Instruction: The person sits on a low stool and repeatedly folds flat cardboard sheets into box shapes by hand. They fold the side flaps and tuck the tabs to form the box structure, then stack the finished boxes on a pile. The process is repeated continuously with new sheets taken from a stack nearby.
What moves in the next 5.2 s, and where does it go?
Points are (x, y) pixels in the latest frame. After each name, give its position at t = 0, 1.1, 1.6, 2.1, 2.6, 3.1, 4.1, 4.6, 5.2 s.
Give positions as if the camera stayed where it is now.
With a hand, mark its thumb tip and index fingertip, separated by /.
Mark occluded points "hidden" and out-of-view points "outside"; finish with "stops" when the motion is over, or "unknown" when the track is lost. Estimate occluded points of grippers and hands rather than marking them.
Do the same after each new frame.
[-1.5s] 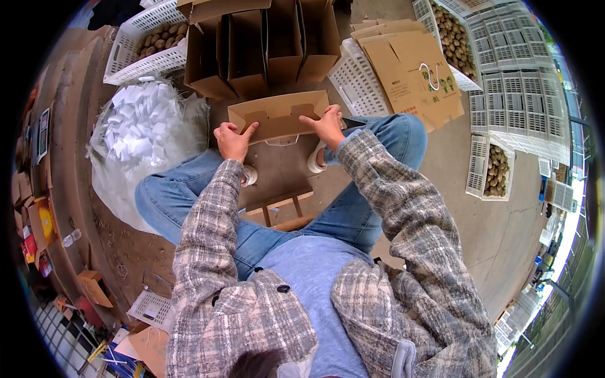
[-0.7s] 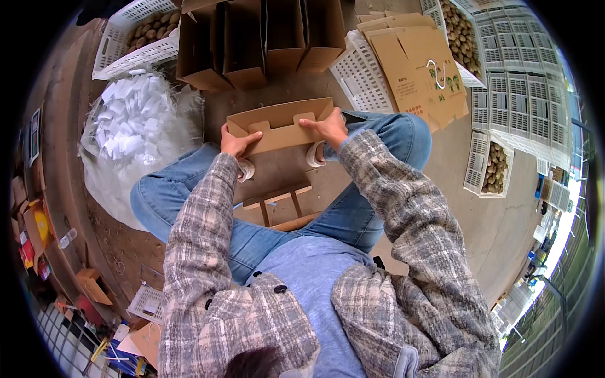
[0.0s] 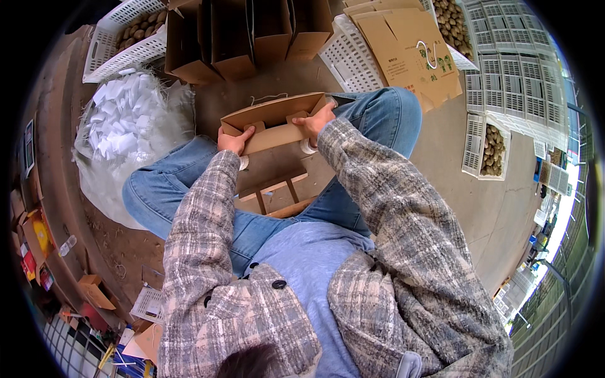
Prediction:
brown cardboard box with rope handle: (275, 122) (269, 103) (302, 6) outside outside outside stops
brown cardboard box with rope handle: (413, 57) (413, 57) (413, 57) (413, 57) (413, 57) (413, 57) (471, 38) (305, 82) (260, 115)
left hand: (253, 128)/(231, 125) (241, 129)/(223, 86) (204, 47)/(229, 43) outside (210, 64)/(225, 62) (209, 67)/(223, 65) (258, 81)/(268, 75) (230, 82)/(186, 58) (250, 120)/(221, 95)
right hand: (297, 122)/(327, 109) (315, 75)/(326, 73) (384, 79)/(382, 60) outside outside (359, 8)/(361, 6) (501, 93)/(501, 93) (378, 103)/(391, 96) (288, 122)/(295, 118)

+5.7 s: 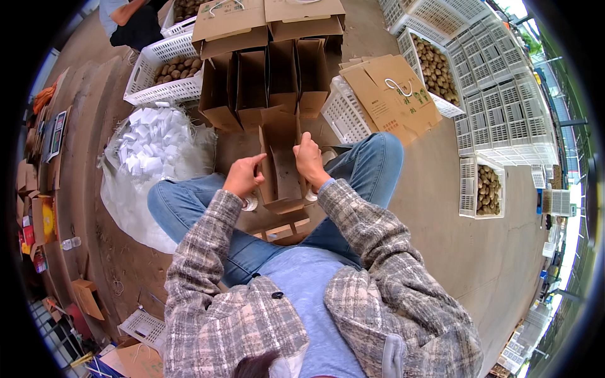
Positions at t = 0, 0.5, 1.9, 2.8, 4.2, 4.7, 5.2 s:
left hand: (258, 173)/(263, 153) (266, 141)/(268, 138) (247, 152)/(234, 137) (256, 157)/(244, 140) (259, 140)/(242, 145) (266, 147)/(246, 146) (270, 161)/(245, 144)
right hand: (298, 147)/(304, 143) (283, 174)/(285, 168) (275, 149)/(284, 149) (275, 149)/(275, 145) (318, 126)/(316, 122) (306, 150)/(319, 132) (308, 154)/(319, 132)

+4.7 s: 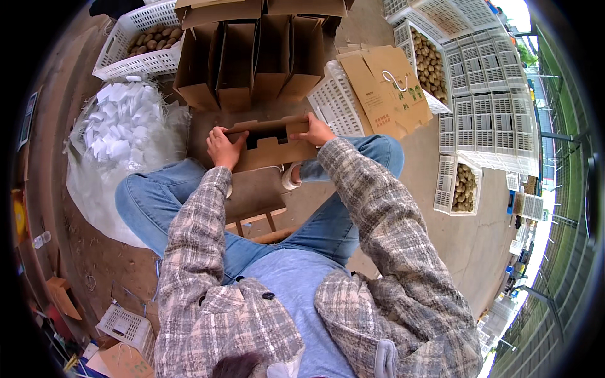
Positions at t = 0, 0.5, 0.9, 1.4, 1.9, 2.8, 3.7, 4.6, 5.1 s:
left hand: (247, 133)/(224, 130) (250, 148)/(223, 128) (250, 154)/(221, 124) (230, 126)/(228, 127) (245, 161)/(237, 141) (248, 158)/(241, 136) (247, 175)/(238, 129) (254, 181)/(252, 131) (256, 177)/(254, 134)
right hand: (290, 138)/(304, 118) (292, 142)/(305, 119) (293, 143)/(307, 122) (294, 121)/(297, 121) (291, 151)/(295, 129) (287, 147)/(294, 128) (275, 147)/(291, 125) (281, 138)/(288, 125) (285, 147)/(286, 128)

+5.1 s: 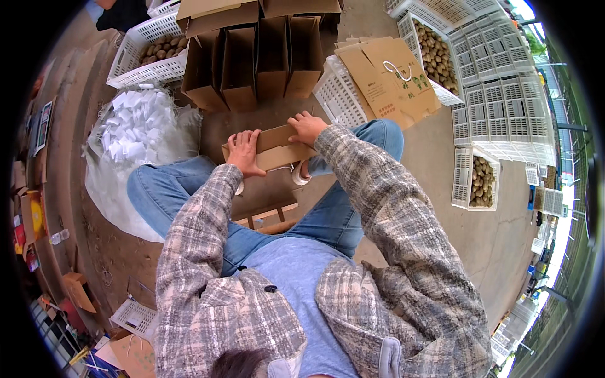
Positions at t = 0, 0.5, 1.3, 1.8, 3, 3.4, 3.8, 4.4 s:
brown cardboard box with rope handle: (274, 148) (263, 109) (212, 46) (208, 52) stops
left hand: (262, 171)/(258, 129) (206, 129)/(209, 111) (129, 123)/(144, 110) (150, 114)/(161, 107) (201, 101)/(211, 103) (198, 108)/(206, 111) (206, 109)/(214, 112) (205, 113)/(211, 116)
right hand: (289, 141)/(290, 123) (347, 63)/(336, 72) (249, 42)/(253, 37) (295, 57)/(303, 59) (402, 112)/(405, 120) (371, 116)/(366, 122) (372, 111)/(371, 117) (359, 109)/(378, 106)

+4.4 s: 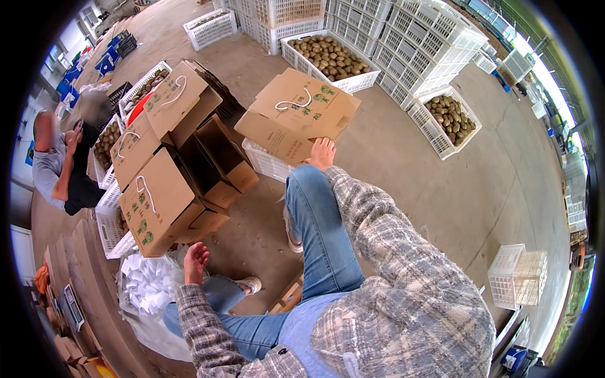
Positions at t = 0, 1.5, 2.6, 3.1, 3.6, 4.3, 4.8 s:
brown cardboard box with rope handle: (299, 114) (235, 251) (236, 250) (249, 261) (246, 251) (242, 253) (243, 247)
left hand: (192, 245)/(199, 243) (237, 251)/(225, 234) (202, 230)/(203, 224) (243, 279)/(241, 272) (243, 252)/(236, 262) (217, 276)/(203, 259) (231, 257)/(207, 252)
right hand: (306, 158)/(318, 144) (266, 292)/(252, 277) (266, 228)/(268, 225) (273, 252)/(272, 251) (261, 248)/(268, 237) (263, 243)/(252, 227) (262, 244)/(248, 229)

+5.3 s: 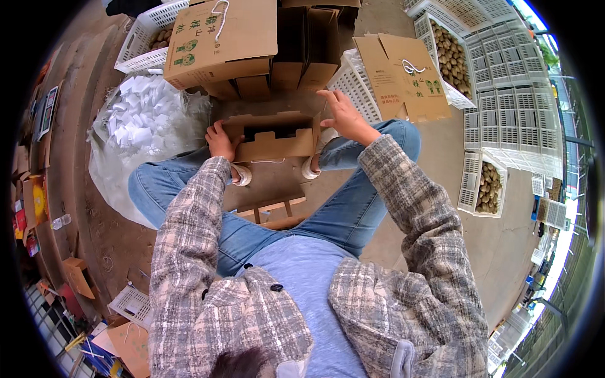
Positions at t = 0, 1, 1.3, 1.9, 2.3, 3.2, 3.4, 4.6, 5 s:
brown cardboard box with rope handle: (271, 138) (270, 139) (272, 142) (270, 146) (272, 145) (269, 155) stops
left hand: (242, 137)/(223, 120) (241, 122)/(223, 119) (247, 128)/(225, 121) (247, 130)/(222, 124) (244, 124)/(224, 124) (245, 160)/(238, 134) (245, 157)/(239, 134) (246, 176)/(238, 123) (249, 177)/(237, 122)
right hand: (320, 121)/(318, 96) (295, 139)/(307, 113) (295, 141)/(313, 116) (295, 144)/(316, 117) (294, 147)/(318, 124) (289, 157)/(293, 135) (289, 153)/(295, 135) (260, 154)/(275, 134) (250, 154)/(261, 130)

